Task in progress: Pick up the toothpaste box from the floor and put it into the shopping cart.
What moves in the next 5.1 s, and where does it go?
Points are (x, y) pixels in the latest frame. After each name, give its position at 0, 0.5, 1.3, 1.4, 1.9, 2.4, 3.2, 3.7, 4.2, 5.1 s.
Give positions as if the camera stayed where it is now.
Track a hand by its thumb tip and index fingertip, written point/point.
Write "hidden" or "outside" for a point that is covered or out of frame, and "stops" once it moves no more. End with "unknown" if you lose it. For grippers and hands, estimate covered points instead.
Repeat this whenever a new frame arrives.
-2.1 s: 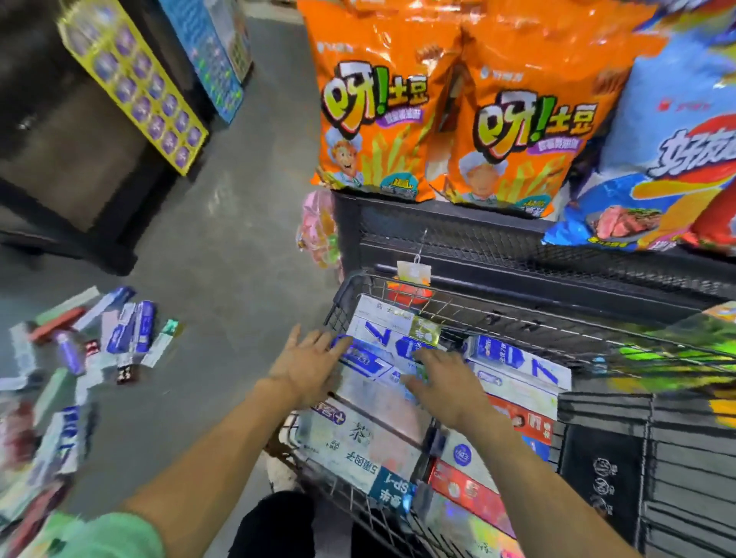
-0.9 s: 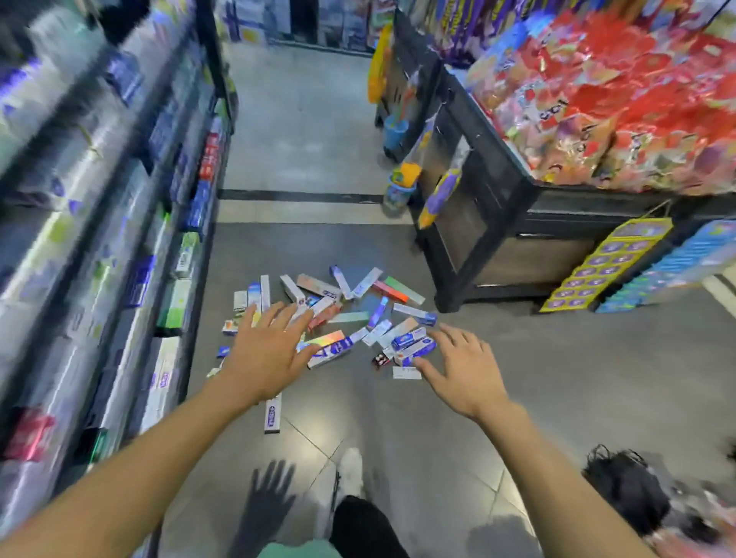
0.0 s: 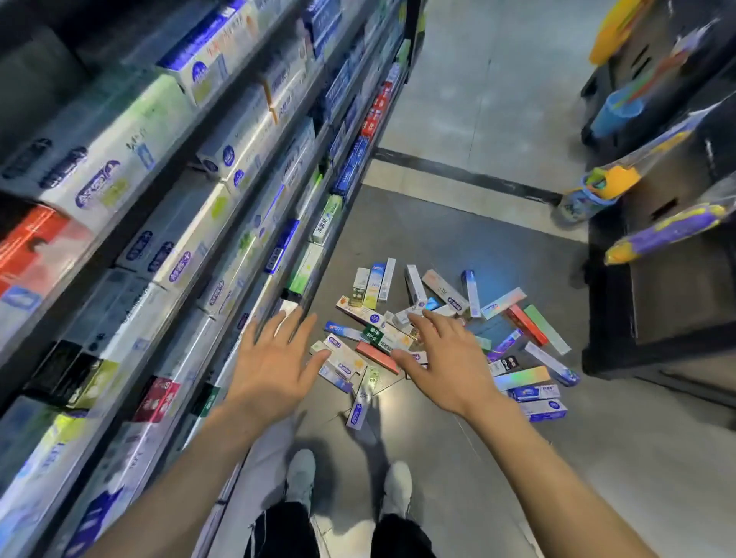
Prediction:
cream toothpaste box with pink lettering: (336, 361) (336, 361) (336, 361) (336, 361) (326, 357) (335, 365) (358, 361) (359, 316) (443, 264) outside
blue and white Crest toothpaste box: (333, 377) (333, 377) (333, 377) (333, 377) (333, 377) (333, 377) (327, 362) (322, 318) (339, 242) outside
left hand: (323, 347)/(311, 312) (302, 348)/(297, 324) (306, 375)/(302, 356) (306, 379)/(302, 360) (306, 385)/(302, 368) (315, 390)/(312, 370) (329, 371)/(320, 370) (331, 325)/(321, 323) (356, 240)/(338, 232) outside
right hand: (394, 344)/(411, 315) (347, 354)/(362, 333) (334, 371)/(341, 354) (332, 371)/(339, 356) (329, 371)/(339, 357) (333, 383)/(345, 364) (353, 375)/(364, 361) (343, 327)/(358, 312) (416, 280)/(451, 239) outside

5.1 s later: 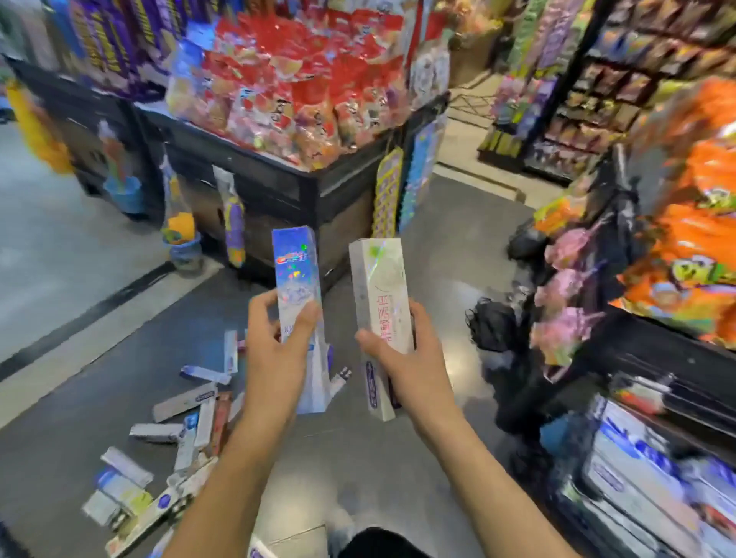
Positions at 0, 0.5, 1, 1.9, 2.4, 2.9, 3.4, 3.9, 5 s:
cream toothpaste box with pink lettering: (383, 324) (612, 415) outside (637, 451) (591, 451) stops
blue and white Crest toothpaste box: (300, 313) (601, 352) outside (702, 349) (671, 361) (693, 390) (698, 433) (667, 436) (651, 410)
left hand: (312, 304)/(297, 295) (583, 346)/(573, 339) outside (682, 367)/(677, 359) (652, 375)/(647, 365) (670, 404)/(669, 392) (682, 441)/(681, 424) (655, 435)/(653, 424) (643, 419)/(635, 400)
right hand: (358, 335)/(383, 303) (620, 413)/(651, 397) outside (680, 452)/(689, 430) (639, 454)/(635, 430) (639, 442)/(644, 431) (688, 483)/(692, 477) (690, 484)/(694, 477) (662, 429)/(665, 419)

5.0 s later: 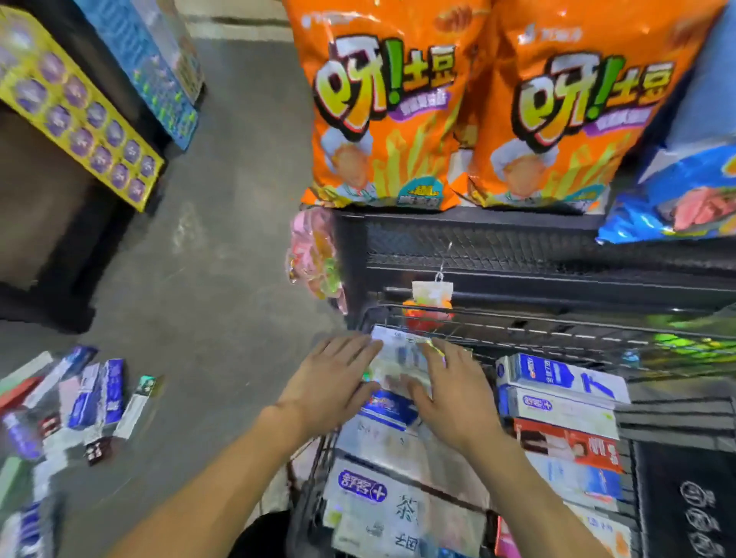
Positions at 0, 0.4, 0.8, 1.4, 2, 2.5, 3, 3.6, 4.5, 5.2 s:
left hand: (376, 381)/(375, 343) outside/(1, 425) outside outside outside outside outside outside outside unknown
right hand: (408, 378)/(423, 349) (118, 408)/(134, 363) outside outside outside outside outside outside outside unknown

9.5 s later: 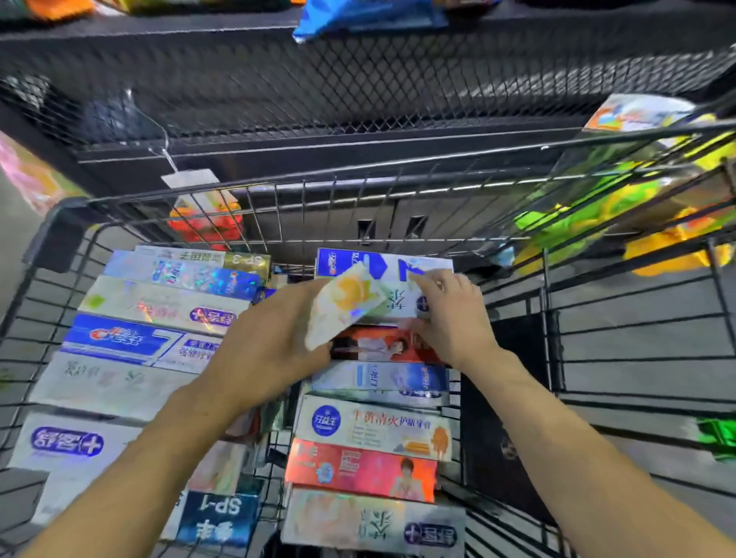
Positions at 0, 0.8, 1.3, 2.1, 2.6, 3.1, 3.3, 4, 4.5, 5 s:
white toothpaste box with orange fruit picture: (333, 316) (407, 337) (391, 344) stops
left hand: (331, 351)/(338, 285) (400, 357)/(392, 305) (299, 311)/(281, 269) outside outside outside outside outside outside outside
right hand: (402, 318)/(412, 274) (452, 301)/(458, 279) (362, 302)/(376, 270) outside outside outside outside outside outside outside

